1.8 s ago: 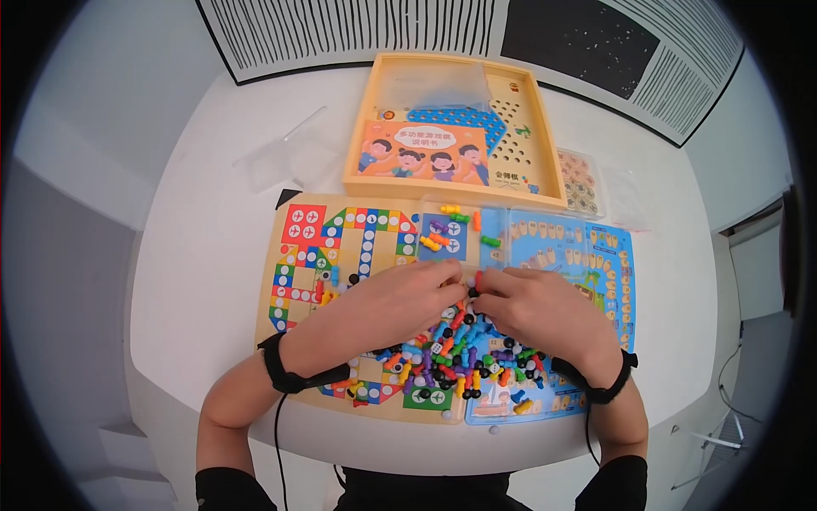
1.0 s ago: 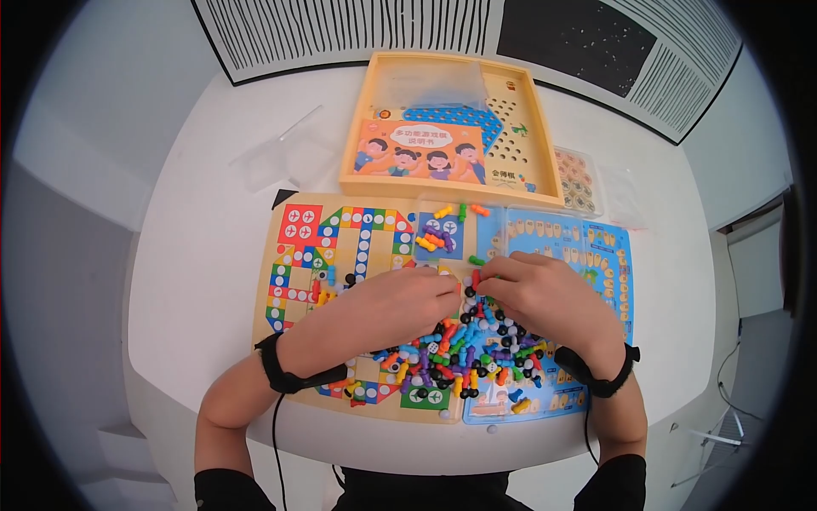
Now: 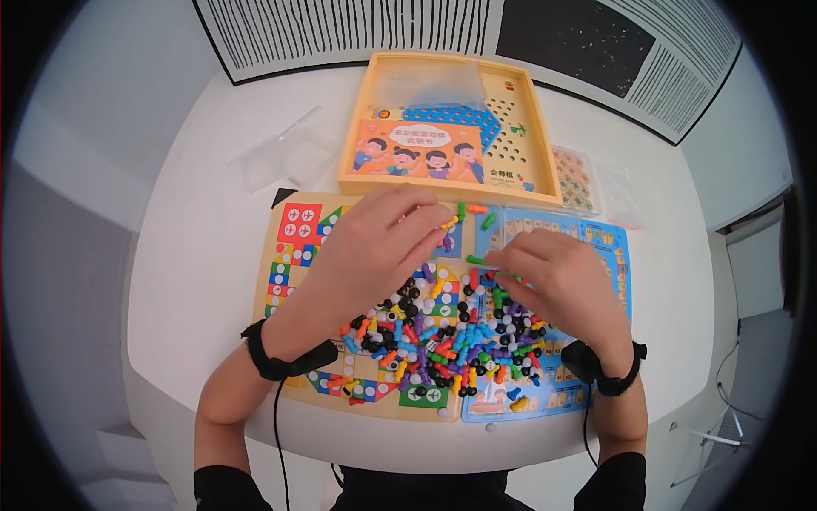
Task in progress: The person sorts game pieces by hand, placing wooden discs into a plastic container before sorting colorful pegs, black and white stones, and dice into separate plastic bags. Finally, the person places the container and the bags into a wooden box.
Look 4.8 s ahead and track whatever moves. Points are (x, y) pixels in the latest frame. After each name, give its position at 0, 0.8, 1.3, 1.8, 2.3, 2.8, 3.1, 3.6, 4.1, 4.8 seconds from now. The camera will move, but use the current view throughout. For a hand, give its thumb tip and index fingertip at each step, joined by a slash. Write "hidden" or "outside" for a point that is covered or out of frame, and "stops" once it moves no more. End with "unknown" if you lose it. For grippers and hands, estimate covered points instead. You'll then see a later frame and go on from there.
red peg: (475, 278) (475, 278) (475, 278) (475, 278) (475, 278) (463, 284) (466, 285) (455, 238) stops
left hand: (436, 242)/(442, 223) (442, 320)/(451, 304) (442, 272)/(452, 257) (418, 285)/(428, 268) (415, 288)/(421, 277) (422, 242)/(437, 211) (423, 240)/(436, 206) (438, 325)/(435, 306) (448, 357)/(433, 334) (422, 242)/(426, 209)
right hand: (508, 281)/(501, 265) (511, 295)/(500, 285) (500, 320)/(489, 307) (498, 265)/(495, 250) (496, 292)/(496, 284) (473, 292)/(485, 285) (486, 289)/(490, 282) (485, 359)/(482, 342) (474, 353)/(479, 342) (482, 335)/(477, 321)

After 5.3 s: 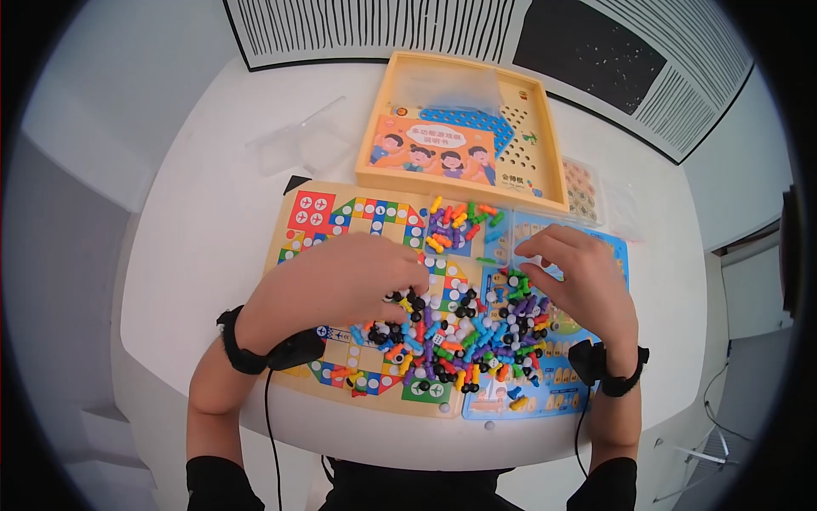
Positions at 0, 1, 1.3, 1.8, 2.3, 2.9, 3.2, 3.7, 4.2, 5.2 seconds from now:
left hand: (405, 306)/(413, 281) (417, 352)/(426, 335) (423, 356)/(433, 336) (428, 366)/(437, 350) (436, 343)/(435, 326) (435, 286)/(438, 261) (446, 363)/(456, 343) (432, 316)/(442, 300) (427, 321)/(435, 308) (421, 322)/(428, 311)
right hand: (530, 272)/(525, 254) (483, 342)/(474, 328) (497, 335)/(490, 321) (506, 256)/(511, 236) (488, 338)/(474, 324) (519, 294)/(514, 276) (502, 340)/(490, 323) (516, 266)/(513, 248) (468, 360)/(463, 345) (454, 330)/(461, 329)

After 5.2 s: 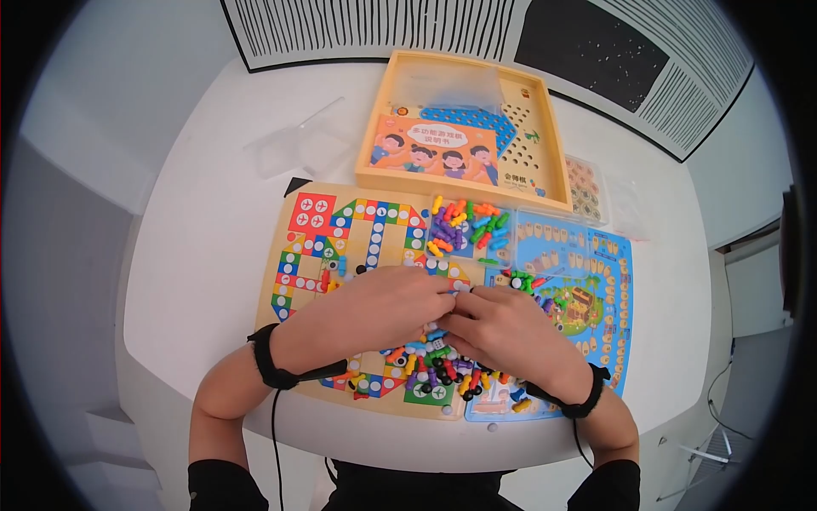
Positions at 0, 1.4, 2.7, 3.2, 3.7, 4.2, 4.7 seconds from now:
left hand: (423, 324)/(430, 313) (429, 362)/(444, 339) (392, 381)/(404, 363) (374, 417)/(384, 400) (389, 403)/(414, 395) (420, 420)/(451, 409) (399, 380)/(415, 368)
right hand: (457, 332)/(464, 331) (512, 355)/(505, 343) (527, 392)/(521, 376) (536, 389)/(528, 381) (543, 422)/(532, 409) (515, 441)/(499, 427) (518, 443)/(515, 432)

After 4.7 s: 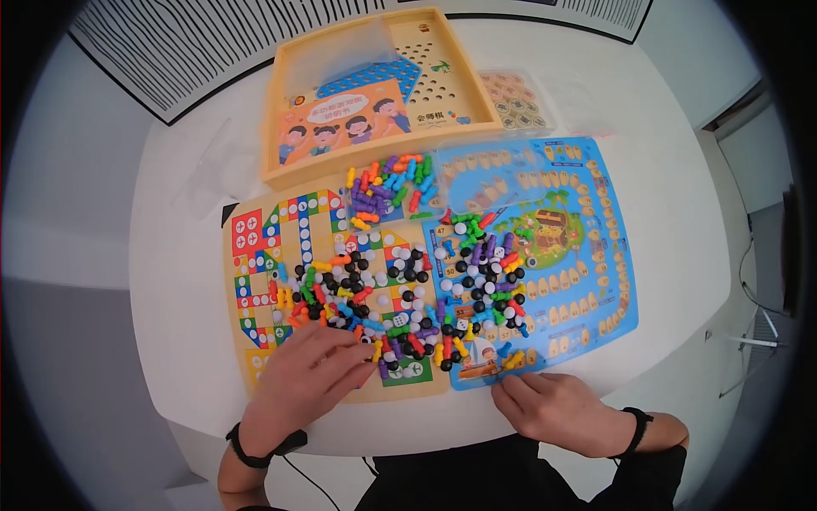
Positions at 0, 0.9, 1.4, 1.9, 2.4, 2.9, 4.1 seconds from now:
left hand: (365, 369)/(370, 354) (375, 259)/(377, 228) (396, 292)/(399, 268) (382, 272)/(385, 252) (419, 282)/(441, 243) (427, 291)/(430, 272) (313, 254)/(304, 237)
right hand: (522, 402)/(514, 393) (502, 240)/(494, 230) (502, 261)/(484, 254) (429, 175)/(416, 158) (487, 236)/(482, 228) (497, 235)/(494, 232) (527, 220)/(511, 208)

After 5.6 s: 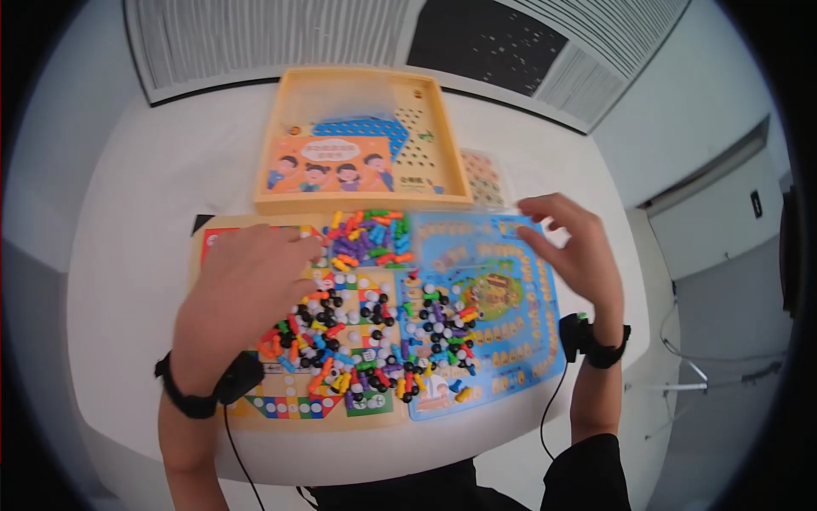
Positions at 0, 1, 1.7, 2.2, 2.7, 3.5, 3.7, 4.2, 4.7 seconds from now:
purple peg: hidden (545, 219) (550, 236) (553, 233) (425, 206) hidden hidden hidden hidden
left hand: (312, 289)/(311, 265) (332, 284)/(322, 257) (320, 272)/(306, 248) (323, 274)/(308, 252) (318, 270)/(311, 249) (360, 346)/(366, 313) (375, 333)/(388, 305) (289, 341)/(296, 309) (339, 323)/(340, 311)
right hand: (523, 232)/(525, 207) (550, 221)/(548, 214) (562, 232)/(559, 225) (557, 237)/(554, 230) (432, 221)/(426, 215) (456, 307)/(444, 290) (443, 301)/(426, 292) (438, 310)/(426, 295) (431, 314)/(424, 296)

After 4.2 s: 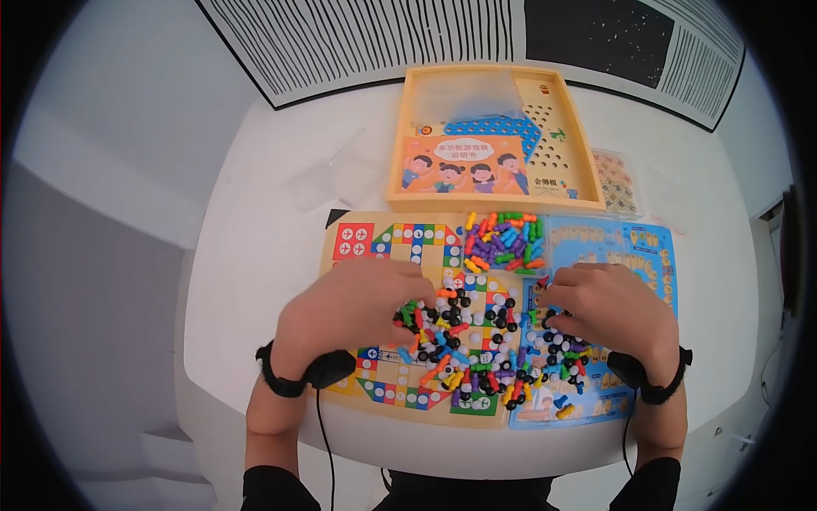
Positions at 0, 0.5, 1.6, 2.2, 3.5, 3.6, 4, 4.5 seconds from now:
yellow peg: (566, 413) (566, 413) (566, 413) (566, 413) (541, 272) (503, 250) stops
yellow peg: hidden hidden (426, 291) (444, 268) hidden hidden hidden hidden
left hand: (408, 334)/(420, 306) (460, 324)/(462, 313) (412, 308)/(427, 287) (439, 281)/(444, 264) (458, 349)/(461, 328) (457, 360)/(460, 339) (460, 371)/(465, 351) (410, 403)/(424, 382)
right hand: (558, 322)/(549, 305) (551, 326)/(546, 306) (520, 270)/(505, 253) (492, 311)/(472, 297) (556, 294)/(549, 278) (559, 279)/(557, 255) (581, 421)/(571, 401) (577, 397)/(564, 388)

